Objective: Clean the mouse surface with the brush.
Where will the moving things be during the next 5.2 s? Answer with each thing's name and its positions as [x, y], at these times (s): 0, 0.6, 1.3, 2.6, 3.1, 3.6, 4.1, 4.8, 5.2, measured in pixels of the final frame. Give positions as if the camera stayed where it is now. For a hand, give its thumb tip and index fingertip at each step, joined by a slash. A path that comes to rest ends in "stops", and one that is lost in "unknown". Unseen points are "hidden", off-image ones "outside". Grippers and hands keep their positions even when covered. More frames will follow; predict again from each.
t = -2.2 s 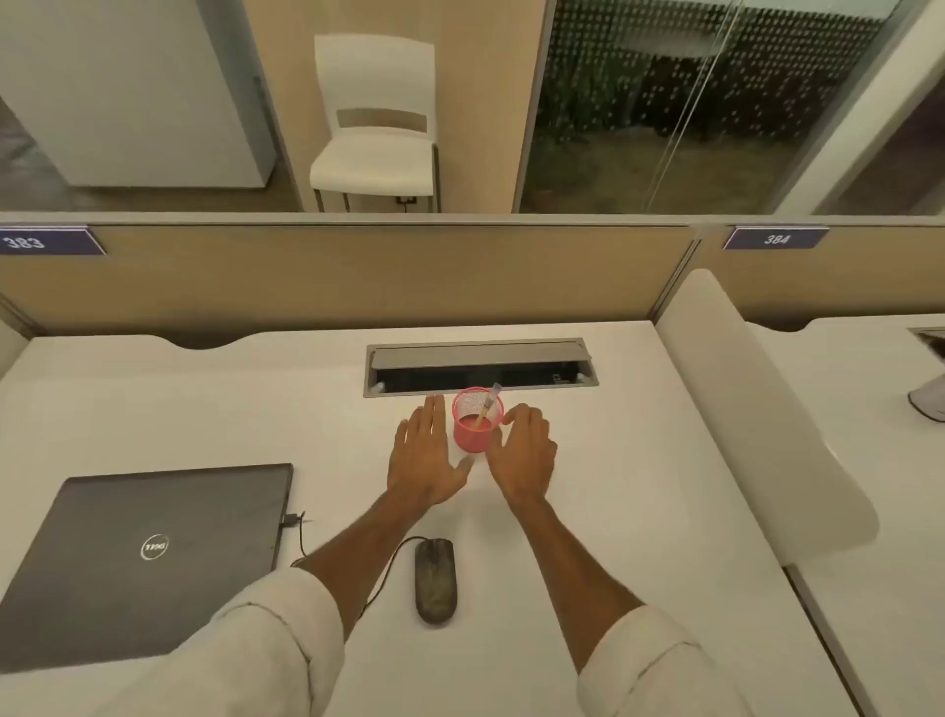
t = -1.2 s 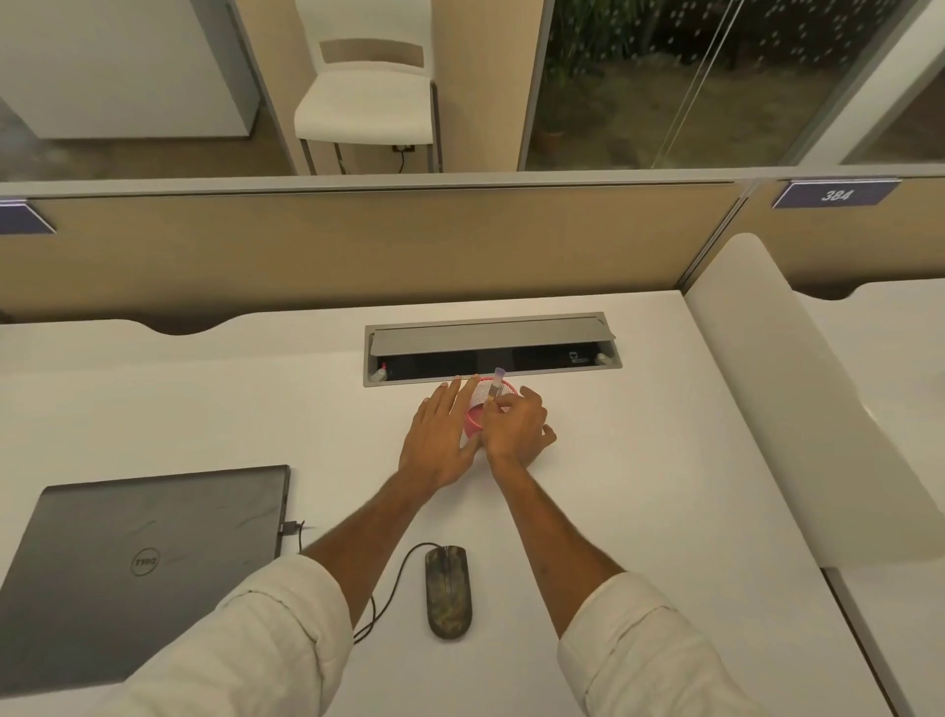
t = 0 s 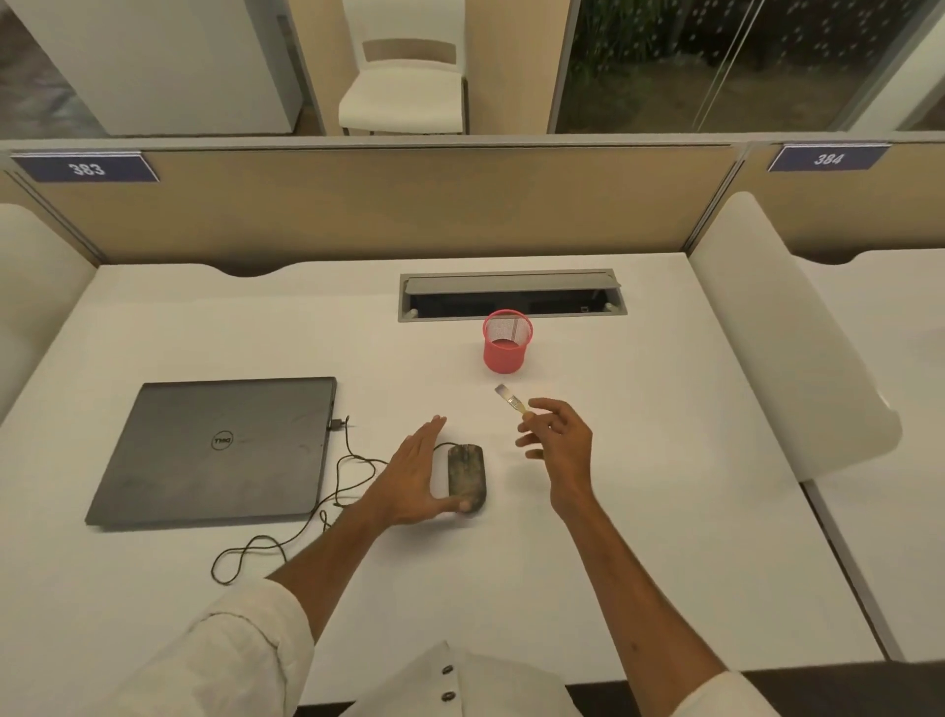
small yellow-handled brush: [521, 408] [528, 459] [511, 481] [542, 553] [551, 711] outside outside outside outside
black wired computer mouse: [467, 478] [467, 478] [467, 476] [473, 567] [461, 713] outside outside outside outside
left hand: [472, 501]/[442, 418] [471, 520]/[443, 432] [477, 516]/[457, 431] [486, 632]/[459, 514] outside/[458, 650] outside/[478, 694] outside/[480, 712] outside/[481, 715] outside
right hand: [529, 419]/[531, 409] [544, 451]/[529, 457] [528, 459]/[497, 478] [563, 550]/[547, 549] [574, 707]/[561, 697] outside outside outside outside

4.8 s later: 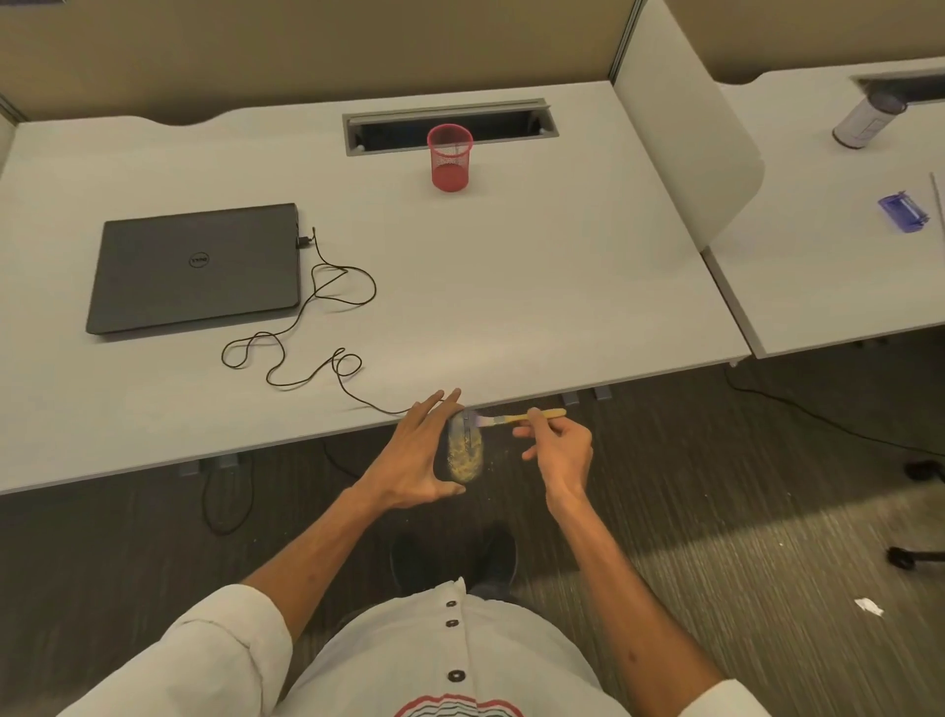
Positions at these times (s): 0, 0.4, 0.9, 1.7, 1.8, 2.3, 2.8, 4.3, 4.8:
small yellow-handled brush: [518, 417] [521, 424] [537, 437] [520, 443] [522, 445] [526, 450] [531, 447] [536, 474] [529, 468]
black wired computer mouse: [465, 445] [472, 457] [473, 457] stops
left hand: [473, 486]/[459, 400] [480, 496]/[471, 414] [479, 497]/[469, 414] [487, 497]/[474, 417] stops
right hand: [536, 412]/[525, 423] [538, 422]/[528, 429] [556, 434]/[542, 441] [535, 439]/[525, 446] [538, 441]/[529, 448] [544, 447]/[533, 453] [549, 445]/[538, 450] [552, 472]/[541, 480] [545, 466]/[535, 473]

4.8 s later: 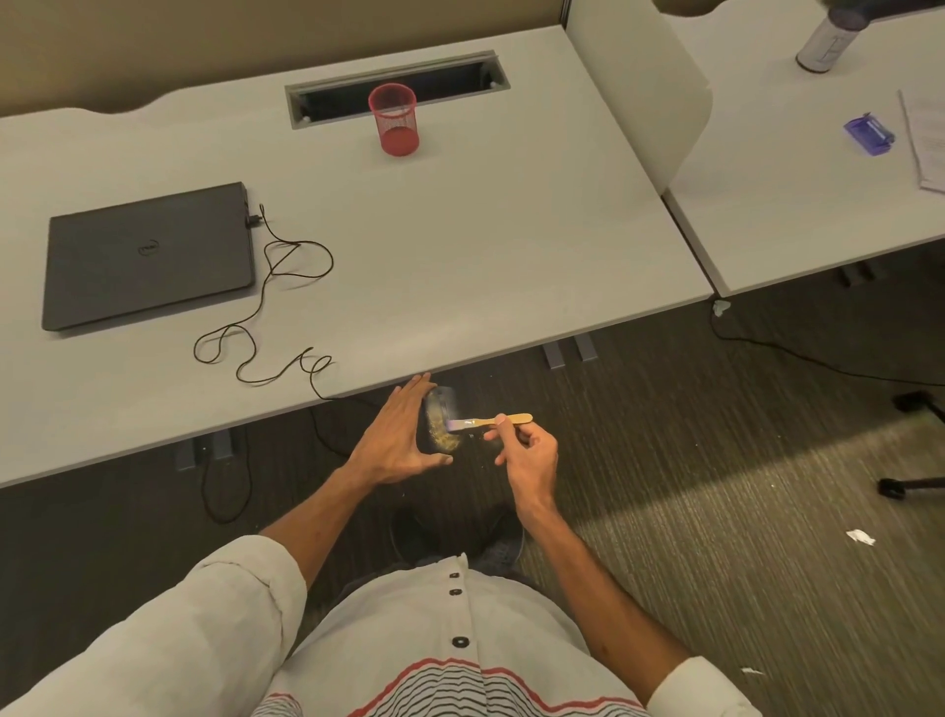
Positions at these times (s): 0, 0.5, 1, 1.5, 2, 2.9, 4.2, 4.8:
small yellow-handled brush: [489, 421] [499, 418] [511, 426] [511, 436] [504, 439] [502, 426] [491, 445] [485, 448]
black wired computer mouse: [442, 418] [444, 419] [445, 419] [445, 418] [446, 416] [447, 417] [464, 415] [462, 416]
left hand: [457, 453]/[430, 378] [460, 451]/[429, 379] [461, 451]/[431, 380] [462, 450]/[431, 380] [464, 450]/[432, 380] [466, 450]/[435, 380] [487, 446]/[443, 378] [483, 449]/[439, 379]
right hand: [505, 418]/[494, 426] [514, 416]/[505, 422] [525, 426]/[517, 431] [525, 434]/[517, 438] [517, 440]/[510, 446] [518, 428]/[508, 433] [492, 451]/[496, 450] [489, 452]/[490, 448]

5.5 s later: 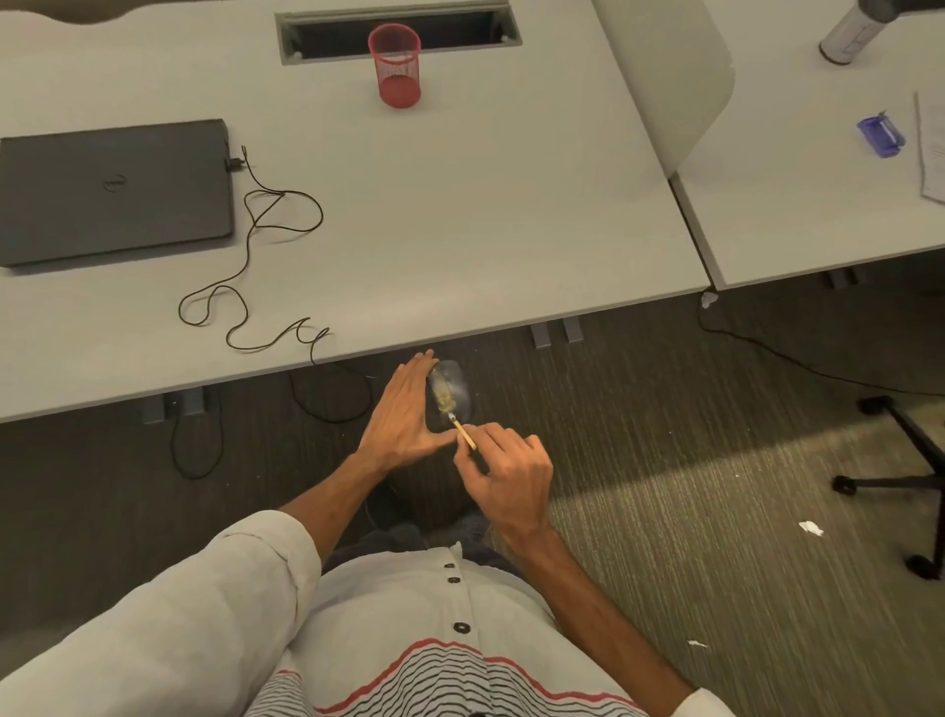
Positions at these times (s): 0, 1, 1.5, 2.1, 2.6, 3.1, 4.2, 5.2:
small yellow-handled brush: [461, 429] [446, 421] [468, 408] [475, 401] [444, 422] [441, 423] [444, 391] [459, 426]
right hand: [464, 439]/[470, 428] [446, 431]/[455, 420] [472, 418]/[480, 407] [479, 410]/[485, 402] [445, 425]/[454, 417] [440, 424]/[448, 414] [450, 405]/[456, 390] [464, 423]/[460, 420]

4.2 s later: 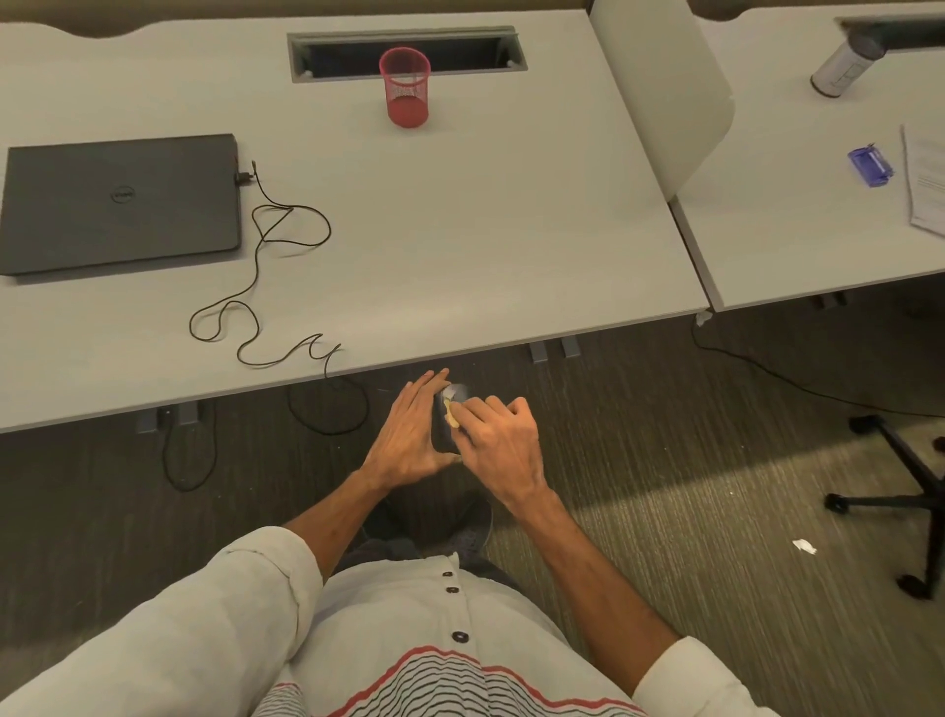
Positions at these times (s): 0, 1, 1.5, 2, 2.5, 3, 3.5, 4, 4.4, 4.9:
small yellow-handled brush: [449, 408] [464, 444] [472, 442] [467, 447] [457, 437] [464, 405] [485, 396] [491, 423] [490, 413] [487, 405]
right hand: [455, 423]/[461, 407] [470, 441]/[464, 437] [473, 435]/[477, 442] [471, 442]/[472, 445] [467, 444]/[460, 435] [474, 414]/[471, 398] [491, 395]/[492, 398] [496, 410]/[496, 426] [494, 406]/[494, 421] [492, 401]/[491, 406]

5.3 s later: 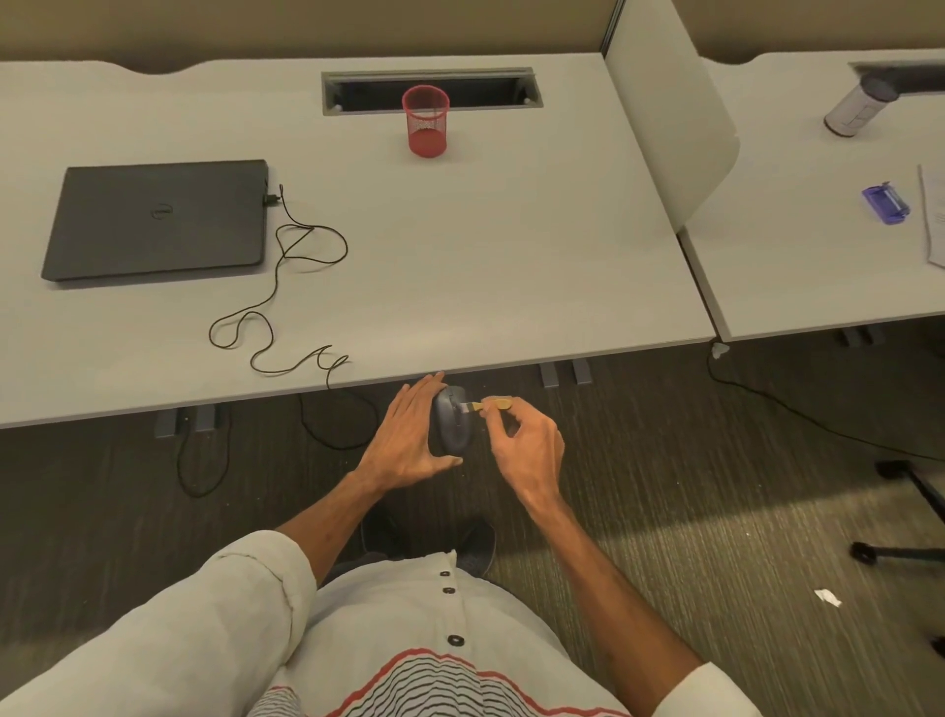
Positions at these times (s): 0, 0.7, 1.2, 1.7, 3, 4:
small yellow-handled brush: [484, 405] [483, 407] [491, 392] [510, 402] [455, 401] [472, 417]
right hand: [492, 408]/[492, 407] [489, 413]/[482, 406] [498, 399]/[494, 389] [515, 408]/[512, 399] [461, 408]/[456, 396] [475, 417]/[471, 418]

